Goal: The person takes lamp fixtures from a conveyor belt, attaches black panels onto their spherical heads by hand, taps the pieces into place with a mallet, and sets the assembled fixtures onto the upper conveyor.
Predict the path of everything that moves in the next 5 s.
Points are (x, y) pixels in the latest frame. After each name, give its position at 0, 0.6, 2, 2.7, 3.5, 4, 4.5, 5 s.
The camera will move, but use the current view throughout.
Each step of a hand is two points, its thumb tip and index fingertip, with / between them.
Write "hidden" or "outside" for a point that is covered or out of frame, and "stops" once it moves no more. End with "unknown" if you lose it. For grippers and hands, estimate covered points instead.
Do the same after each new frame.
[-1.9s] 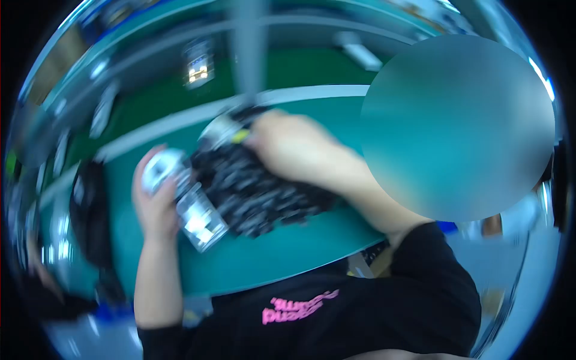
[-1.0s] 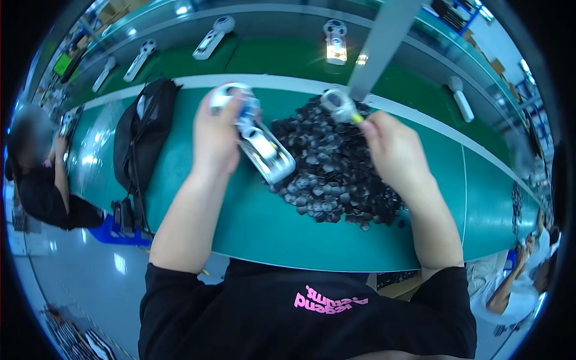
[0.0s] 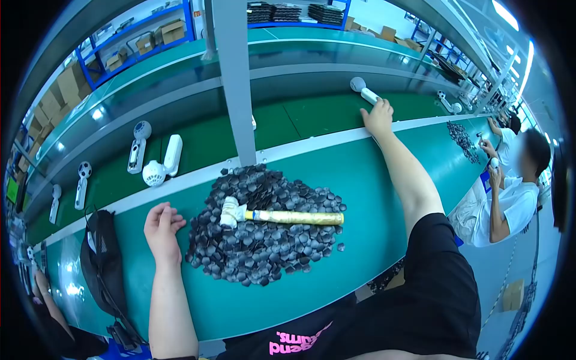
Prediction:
taped mallet with yellow handle: (275, 216) (275, 216) (275, 216) (275, 216) (269, 218) (277, 205) (260, 247) (259, 218)
white lamp fixture with soccer-ball head: (365, 91) (375, 89) (154, 276) (169, 274) (163, 274) (118, 253) (130, 263) (145, 250)
black pentagon panel: hidden hidden hidden hidden (210, 271) (165, 246) (171, 247) (177, 248)
left hand: (165, 207)/(168, 203) (161, 210)/(163, 208) (216, 296)/(198, 249) (228, 287)/(213, 257) (222, 284)/(206, 256) (182, 254)/(157, 233) (210, 267)/(177, 240) (179, 255)/(173, 235)
right hand: (360, 110)/(376, 96) (368, 108)/(380, 98) (248, 255)/(248, 244) (260, 267)/(252, 264) (276, 237)/(274, 222) (278, 239)/(282, 233) (268, 274)/(275, 265) (281, 237)/(289, 225)

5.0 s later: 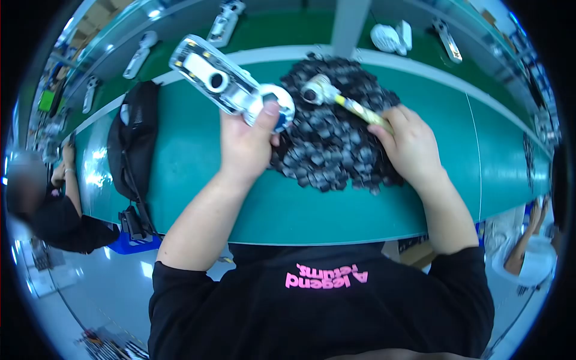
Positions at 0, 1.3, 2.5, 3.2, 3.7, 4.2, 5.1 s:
taped mallet with yellow handle: (353, 106) (363, 117) (346, 106) (357, 104) (351, 116) (347, 121) (347, 121)
white lamp fixture with soccer-ball head: (234, 85) (288, 99) (242, 86) (253, 87) (246, 87) (246, 102) (292, 138)
black pentagon panel: (269, 97) (306, 134) hidden hidden hidden hidden hidden
black pentagon panel: hidden hidden (257, 77) (282, 101) hidden hidden hidden
left hand: (273, 102)/(265, 85) (332, 150)/(315, 107) (230, 83)/(255, 80) (250, 99)/(272, 82) (258, 102)/(263, 81) (300, 128)/(286, 93) (352, 189)/(342, 148)
right hand: (376, 129)/(388, 121) (364, 151)/(367, 140) (370, 128)/(378, 119) (376, 130)/(378, 129) (368, 133)/(378, 121) (360, 169)/(359, 156) (340, 173)/(348, 167)

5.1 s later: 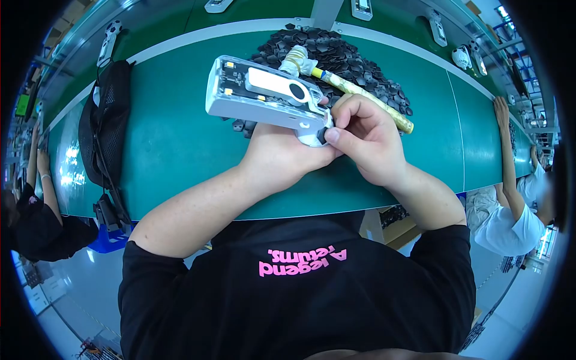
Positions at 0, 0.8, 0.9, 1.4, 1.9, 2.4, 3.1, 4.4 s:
taped mallet with yellow handle: (349, 89) (341, 82) (340, 80) (341, 86) (352, 67) (347, 71) (363, 88) (363, 88)
white lamp fixture with soccer-ball head: (275, 99) (255, 84) (239, 73) (213, 59) (214, 57) (243, 38) (271, 50) (331, 105)
black pentagon panel: (323, 135) (305, 113) (290, 96) (264, 72) (265, 75) hidden hidden hidden
left hand: (341, 150)/(327, 110) (325, 138)/(309, 91) (315, 118)/(293, 75) (287, 86)/(259, 53) (285, 92)/(254, 55) (257, 62)/(235, 41) (279, 90)/(248, 45) (317, 160)/(331, 115)
right hand: (327, 134)/(336, 127) (351, 98)/(358, 84) (355, 83)/(363, 69) (359, 107)/(364, 103) (359, 91)/(367, 91) (359, 87)/(371, 82) (312, 127)/(313, 118) (327, 159)/(332, 151)

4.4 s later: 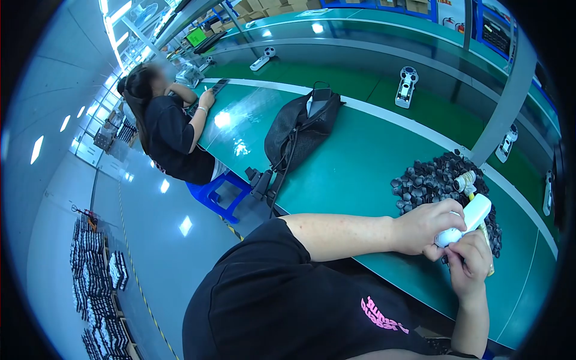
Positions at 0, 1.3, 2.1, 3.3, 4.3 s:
taped mallet with yellow handle: (472, 193) (488, 236) (471, 196) (470, 215) (470, 215)
white lamp fixture with soccer-ball head: (464, 222) (434, 162) (415, 146) (432, 164) (451, 201)
left hand: (438, 252)/(462, 228) (436, 178)/(429, 147) (416, 143)/(405, 129) (433, 171)/(427, 148) (439, 226)/(455, 202)
right hand: (447, 252)/(454, 247) (475, 231)/(473, 224) (476, 212)/(482, 214) (425, 230)/(426, 220) (447, 226)/(452, 221)

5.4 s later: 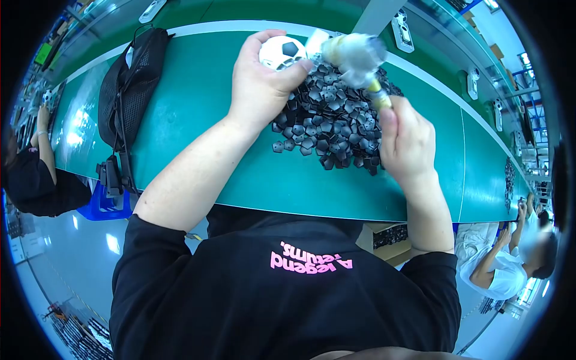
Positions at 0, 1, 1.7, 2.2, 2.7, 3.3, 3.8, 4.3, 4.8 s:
taped mallet with yellow handle: (374, 87) (375, 85) (381, 96) (381, 96) (381, 96) (374, 91) (383, 78) (388, 105) (366, 90)
white lamp fixture with soccer-ball head: (293, 51) (224, 25) (261, 47) (261, 48) (320, 101) (310, 85) (282, 54) (291, 65) (280, 60)
black pentagon panel: (290, 49) (213, 42) (261, 52) (257, 54) (316, 128) (299, 106) (269, 63) hidden hidden
black pentagon panel: hidden hidden hidden hidden (346, 124) (330, 97) (293, 47) (281, 76) (272, 71)
left hand: (308, 62)/(280, 36) (255, 23)/(223, 5) (290, 55)/(259, 35) (289, 50)/(265, 34) (335, 133)/(340, 96) (332, 113)/(323, 74) (313, 65)/(286, 42) (320, 83)/(297, 51) (311, 73)/(283, 44)
right hand: (379, 105)/(381, 105) (381, 99)/(391, 99) (334, 117)/(333, 96) (345, 114)/(348, 108) (351, 128)/(354, 119) (364, 113)/(368, 104) (385, 94)/(389, 92) (388, 120)/(386, 115) (373, 102)/(380, 98)

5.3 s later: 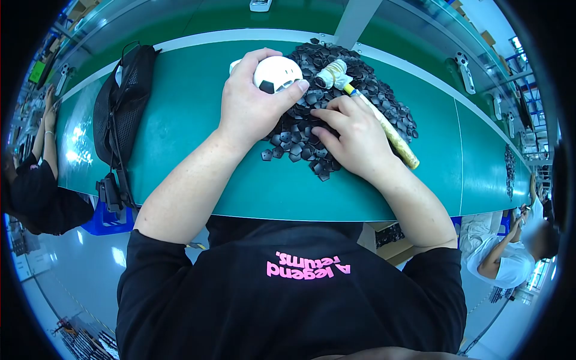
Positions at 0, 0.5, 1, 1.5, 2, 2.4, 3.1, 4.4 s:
taped mallet with yellow handle: (372, 109) (372, 109) (372, 109) (372, 109) (359, 97) (373, 94) (366, 92) (361, 98)
white lamp fixture with soccer-ball head: (273, 74) (278, 78) (291, 89) (308, 115) (281, 79) (274, 71) (280, 78) (305, 107)
black pentagon panel: (266, 87) (272, 92) (290, 109) (307, 138) (269, 93) (264, 82) hidden hidden
black pentagon panel: hidden hidden hidden (335, 133) (296, 78) (288, 67) (270, 92) (301, 129)
left hand: (305, 87)/(277, 58) (309, 94)/(284, 63) (318, 115)/(303, 73) (329, 142)/(329, 106) (309, 93)/(289, 63) (305, 88)/(280, 57) (311, 98)/(291, 64) (322, 137)/(324, 98)
right hand: (323, 128)/(324, 116) (329, 125)/(332, 115) (349, 126)/(348, 118) (346, 138)/(346, 133) (364, 101)/(374, 94) (372, 109)/(379, 109) (366, 107)/(374, 110) (343, 130)/(344, 122)

